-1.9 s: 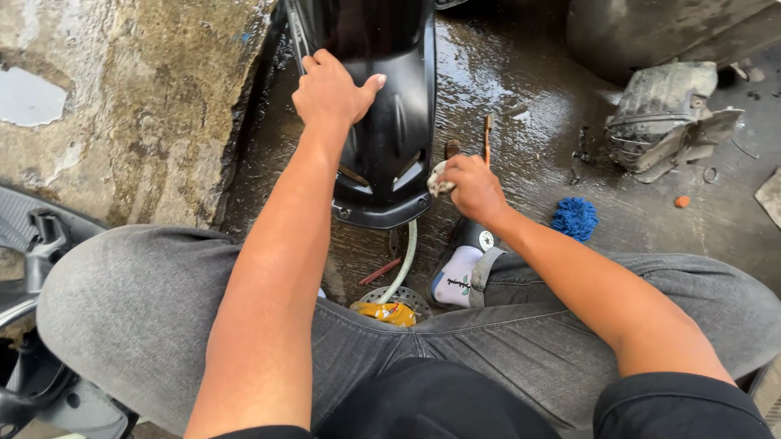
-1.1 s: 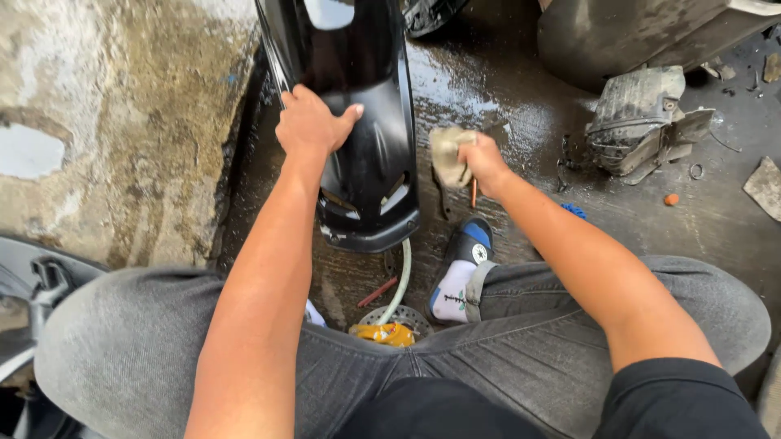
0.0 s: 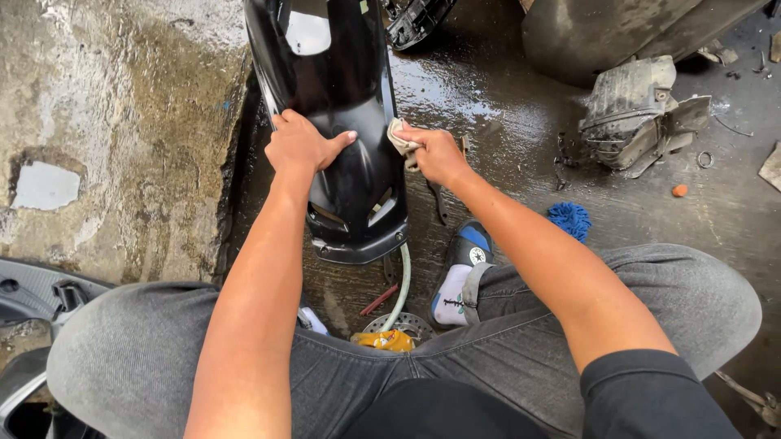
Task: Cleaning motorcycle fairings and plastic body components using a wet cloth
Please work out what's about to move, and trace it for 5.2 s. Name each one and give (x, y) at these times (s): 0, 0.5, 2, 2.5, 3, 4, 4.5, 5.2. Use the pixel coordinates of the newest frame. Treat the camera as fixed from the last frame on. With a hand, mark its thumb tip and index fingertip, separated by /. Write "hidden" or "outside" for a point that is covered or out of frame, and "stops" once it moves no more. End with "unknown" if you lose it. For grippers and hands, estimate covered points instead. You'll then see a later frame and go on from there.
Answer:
beige cleaning cloth: (403, 139) (406, 195) (345, 135) (341, 186) (261, 127) (271, 154) (293, 153) (316, 191)
left hand: (352, 136)/(290, 126) (353, 134)/(291, 125) (349, 137)/(355, 115) (332, 187)/(347, 175) (259, 146)/(246, 113) (268, 167)/(270, 139) (288, 171)/(291, 141) (311, 208)/(315, 182)
right hand: (420, 153)/(390, 135) (424, 207)/(395, 194) (390, 142)/(372, 111) (383, 132)/(374, 107) (335, 148)/(352, 99) (343, 132)/(355, 93) stops

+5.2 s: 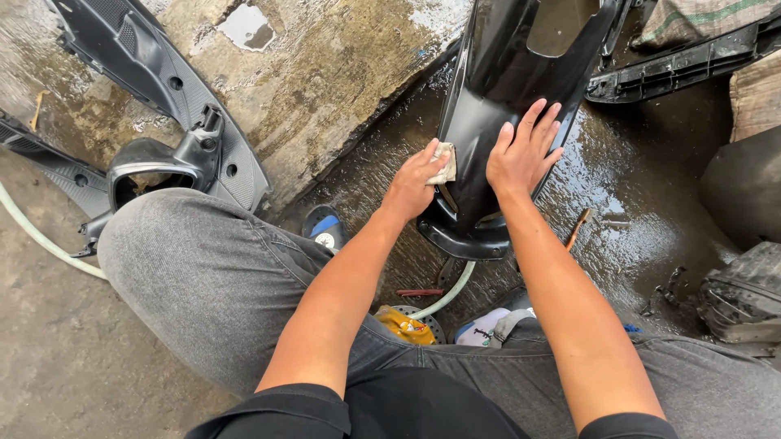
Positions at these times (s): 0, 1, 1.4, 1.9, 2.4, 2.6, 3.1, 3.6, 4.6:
glossy black motorcycle fairing: (498, 112) (499, 111) (500, 118) (498, 109) (501, 107) (503, 107) (502, 107) (499, 112) (522, 107)
beige cleaning cloth: (443, 163) (426, 151) (444, 120) (435, 167) (436, 191) (439, 194) (454, 218) (406, 151) (431, 170)
left hand: (429, 174)/(448, 155) (417, 156)/(430, 143) (432, 137)/(443, 107) (424, 180)/(437, 155) (426, 205)/(438, 182) (435, 209)/(441, 187) (446, 230)/(450, 219) (406, 153)/(404, 130) (425, 225)/(424, 224)
right hand: (507, 126)/(541, 101) (507, 125)/(541, 100) (507, 126)/(542, 102) (507, 122)/(542, 98) (508, 122)/(541, 97) (508, 122)/(540, 97) (508, 123)/(542, 98) (500, 119)/(529, 96) (433, 184)/(425, 182)

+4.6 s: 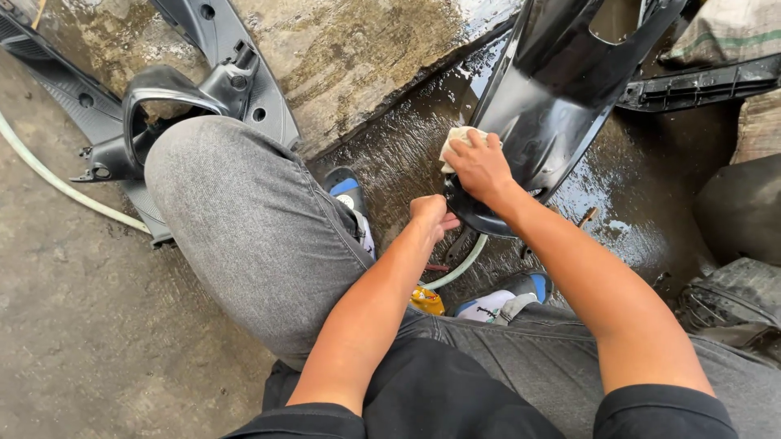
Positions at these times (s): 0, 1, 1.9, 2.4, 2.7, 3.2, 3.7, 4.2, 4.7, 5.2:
glossy black motorcycle fairing: (555, 95) (546, 88) (548, 90) (544, 86) (541, 89) (542, 88) (544, 87) (545, 82) (543, 87) (551, 87)
beige cleaning cloth: (459, 145) (465, 196) (465, 202) (488, 215) (499, 216) (518, 219) (567, 217) (544, 198) (522, 199) (499, 213)
left hand: (441, 201)/(438, 201) (440, 194)/(444, 196) (445, 184)/(440, 193) (443, 183)/(439, 194) (440, 182)/(437, 193) (443, 181)/(437, 190) (444, 177)/(436, 186) (462, 195)/(449, 197) (457, 196)/(444, 198) (456, 192)/(443, 193)
right hand: (460, 159)/(450, 157) (484, 213)/(463, 205) (484, 221)/(460, 205) (512, 230)/(485, 222) (523, 229)/(495, 224) (542, 227)/(517, 226) (584, 226)/(562, 214) (540, 216)/(545, 193) (542, 211)/(515, 193) (514, 225)/(494, 217)

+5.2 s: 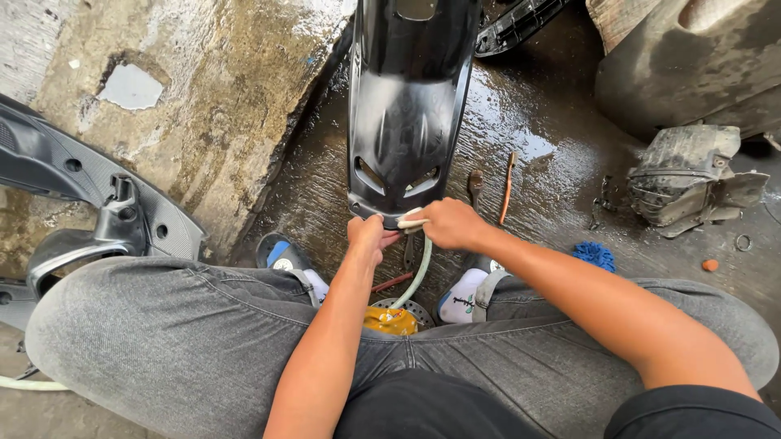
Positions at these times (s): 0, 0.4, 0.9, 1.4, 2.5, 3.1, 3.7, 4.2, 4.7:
glossy black motorcycle fairing: (408, 85) (409, 110) (412, 117) (455, 114) (419, 120) (411, 129) (413, 123) (400, 124) (393, 117)
beige cleaning cloth: (411, 221) (508, 116) outside outside (458, 0) outside outside (490, 29) (445, 109)
left hand: (376, 214)/(369, 219) (391, 153)/(375, 139) (432, 11)/(425, 11) (411, 10)/(421, 17) (391, 19)/(386, 34) (367, 5)/(367, 27) (369, 4)/(365, 28) outside/(343, 20) outside/(350, 15)
right hand: (429, 226)/(411, 226) (522, 132)/(508, 87) (614, 16)/outside (470, 18)/outside (463, 26)/outside outside outside (499, 51)/(473, 33) (476, 97)/(429, 95)

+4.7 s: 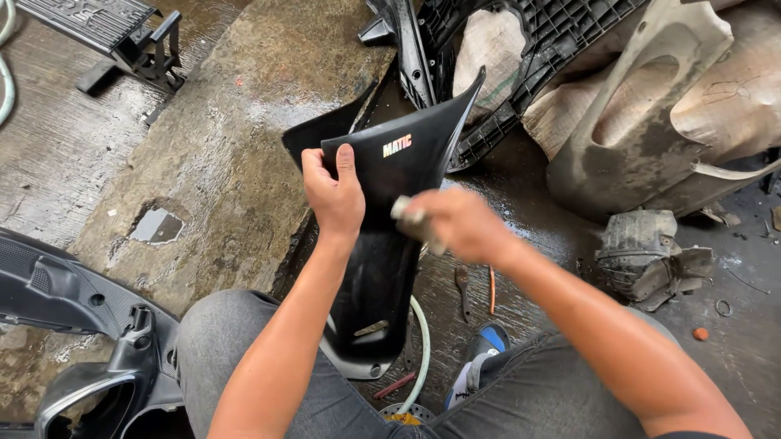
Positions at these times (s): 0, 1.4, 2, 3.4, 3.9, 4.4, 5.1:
glossy black motorcycle fairing: (376, 229) (389, 228) (388, 231) (437, 194) (440, 170) (454, 164) (429, 118)
beige cleaning cloth: (415, 219) (404, 245) (405, 171) (489, 149) (506, 155) (526, 136) (557, 79)
left hand: (345, 143)/(338, 164) (346, 138)/(343, 159) (342, 134)/(341, 156) (327, 141)/(339, 154) (309, 145)/(328, 158) (370, 165)/(365, 174) (341, 170)/(349, 181)
right hand: (437, 209)/(402, 211) (428, 243)/(402, 251) (428, 193)/(397, 172) (512, 166)/(514, 101) (524, 147)/(514, 137) (548, 115)/(541, 129) (591, 92)/(596, 66)

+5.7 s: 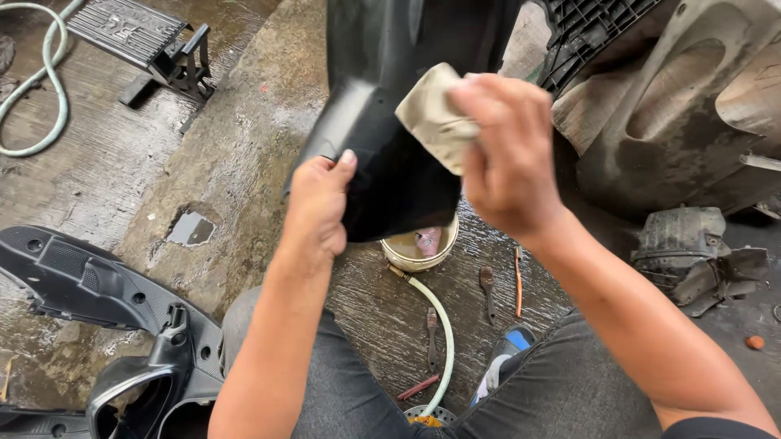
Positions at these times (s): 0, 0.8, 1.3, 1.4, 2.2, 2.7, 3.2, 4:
glossy black motorcycle fairing: (397, 85) (387, 80) (353, 70) (360, 63) (349, 108) (409, 116) (417, 122) (385, 107)
beige cleaning cloth: (439, 116) (397, 189) (388, 198) (380, 201) (494, 150) (441, 134) (461, 156) (477, 207)
left hand: (348, 156)/(353, 166) (359, 156)/(359, 173) (347, 134)/(352, 151) (355, 146)/(355, 160) (343, 175)/(359, 188) (390, 196)/(386, 202) (387, 186)/(378, 184) (362, 168)/(356, 176)
right hand: (473, 130)/(455, 93) (418, 223)/(378, 203) (395, 215)/(369, 195) (380, 215)/(353, 195) (511, 154)/(504, 100) (445, 152)/(427, 133) (474, 170)/(451, 152) (489, 217)/(470, 203)

